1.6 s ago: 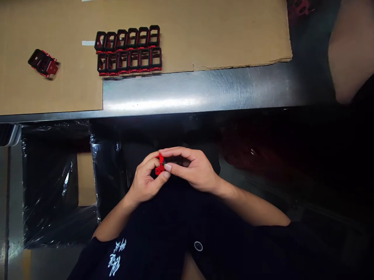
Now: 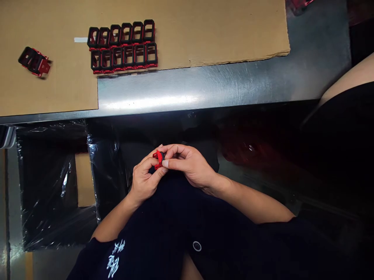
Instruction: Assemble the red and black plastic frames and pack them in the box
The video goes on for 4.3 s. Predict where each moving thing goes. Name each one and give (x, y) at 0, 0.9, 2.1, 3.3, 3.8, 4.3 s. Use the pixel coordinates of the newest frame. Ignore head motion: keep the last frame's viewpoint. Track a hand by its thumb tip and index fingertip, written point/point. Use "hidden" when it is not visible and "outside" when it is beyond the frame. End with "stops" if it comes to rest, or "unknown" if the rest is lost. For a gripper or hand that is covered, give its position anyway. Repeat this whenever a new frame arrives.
left hand: (167, 167)/(163, 168) (167, 167)/(163, 169) (163, 163)/(158, 161) (45, 75)/(33, 74) (57, 84)/(32, 62) unknown
right hand: (163, 163)/(168, 160) (162, 164)/(167, 161) (164, 154)/(163, 151) (175, 151)/(174, 151) (179, 149)/(176, 150) (180, 145)/(178, 147)

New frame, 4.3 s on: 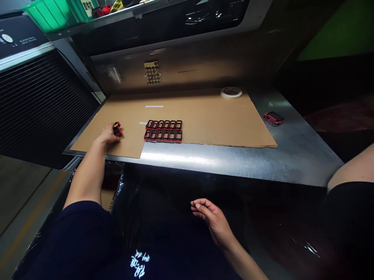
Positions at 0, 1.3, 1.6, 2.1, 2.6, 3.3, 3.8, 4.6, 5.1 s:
red and black plastic frame: hidden (194, 181) (199, 183) (203, 188) (222, 136) (224, 121) (231, 119) (225, 112) (224, 115)
red and black plastic frame pieces: hidden (215, 189) (217, 191) (222, 195) (240, 183) (214, 144) (230, 135) (241, 118) (234, 123)
right hand: (195, 201)/(193, 203) (213, 186)/(207, 181) (219, 188)/(213, 185) (222, 192)/(215, 188) (233, 182)/(232, 176) (309, 80)/(303, 86) (234, 127)/(231, 133) (226, 121)/(225, 117) (222, 122)/(220, 125)

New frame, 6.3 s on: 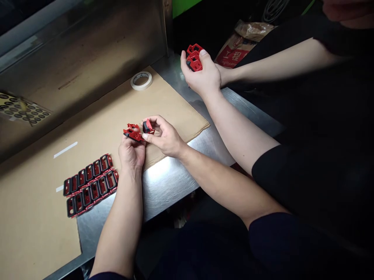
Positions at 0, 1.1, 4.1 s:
red and black plastic frame: (133, 133) (131, 131) outside
red and black plastic frame pieces: (148, 127) (145, 130) (2, 266)
left hand: (138, 138)/(134, 131) (138, 132)/(132, 129) (30, 236)/(28, 244)
right hand: (142, 136)/(144, 123) (144, 129)/(138, 125) (140, 137)/(140, 130)

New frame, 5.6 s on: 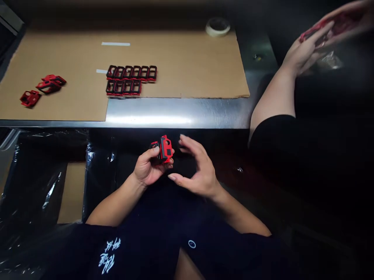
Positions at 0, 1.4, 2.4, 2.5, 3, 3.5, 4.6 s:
red and black plastic frame: (166, 149) (168, 168) (165, 167) (167, 167) (170, 168) (172, 171) (170, 169)
red and black plastic frame: (155, 151) (154, 171) (153, 172) (155, 173) (161, 175) (161, 176) (152, 172)
left hand: (161, 146)/(166, 145) (163, 171)/(164, 160) (168, 177)/(158, 147) (168, 176)/(158, 146) (169, 176)/(167, 150) (168, 176)/(169, 154) (165, 176)/(163, 152)
right hand: (168, 173)/(176, 141) (177, 173)/(170, 169) (173, 171)/(167, 161) (170, 170)/(167, 157) (169, 166)/(172, 166) (171, 172)/(173, 169) (170, 174)/(170, 172)

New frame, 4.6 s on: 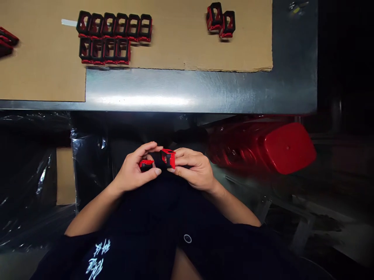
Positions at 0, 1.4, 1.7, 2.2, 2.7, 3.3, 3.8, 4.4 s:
red and black plastic frame: (166, 159) (161, 158) (160, 160) (146, 164) (136, 164) (144, 165) (146, 171) (149, 174)
red and black plastic frame: (146, 164) (150, 165) (147, 167) (138, 171) (126, 171) (132, 171) (135, 179) (137, 183)
left hand: (160, 170)/(158, 143) (160, 166)/(156, 145) (158, 167)/(147, 151) (153, 176)/(143, 146) (147, 178)/(132, 149) (150, 184)/(140, 148) (154, 183)/(134, 164) (156, 185)/(139, 170)
right hand: (167, 170)/(166, 168) (164, 165)/(163, 152) (162, 164)/(162, 153) (145, 156)/(147, 159) (142, 163)/(146, 158) (155, 166)/(148, 164) (150, 169)/(145, 169) (151, 170)/(147, 173)

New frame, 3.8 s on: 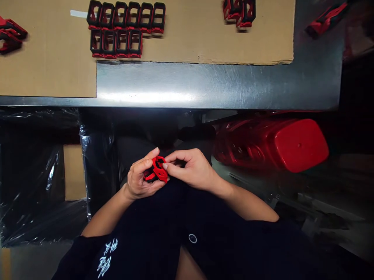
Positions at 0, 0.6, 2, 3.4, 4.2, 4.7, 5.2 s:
red and black plastic frame: (161, 169) (163, 172) (165, 176) (163, 176) (160, 170) (82, 163) (70, 158)
red and black plastic frame: (150, 177) (152, 181) (154, 185) (152, 184) (149, 176) (73, 175) hidden
left hand: (167, 181)/(150, 161) (170, 183)/(158, 168) (171, 188)/(161, 171) (170, 189)/(157, 170) (170, 188)/(152, 160) (91, 171)/(57, 157) (63, 141)/(66, 137)
right hand: (164, 167)/(159, 167) (165, 168)/(161, 171) (168, 171)/(164, 177) (167, 171)/(167, 176) (168, 170)/(166, 172) (159, 144)/(166, 158) (155, 148)/(160, 151)

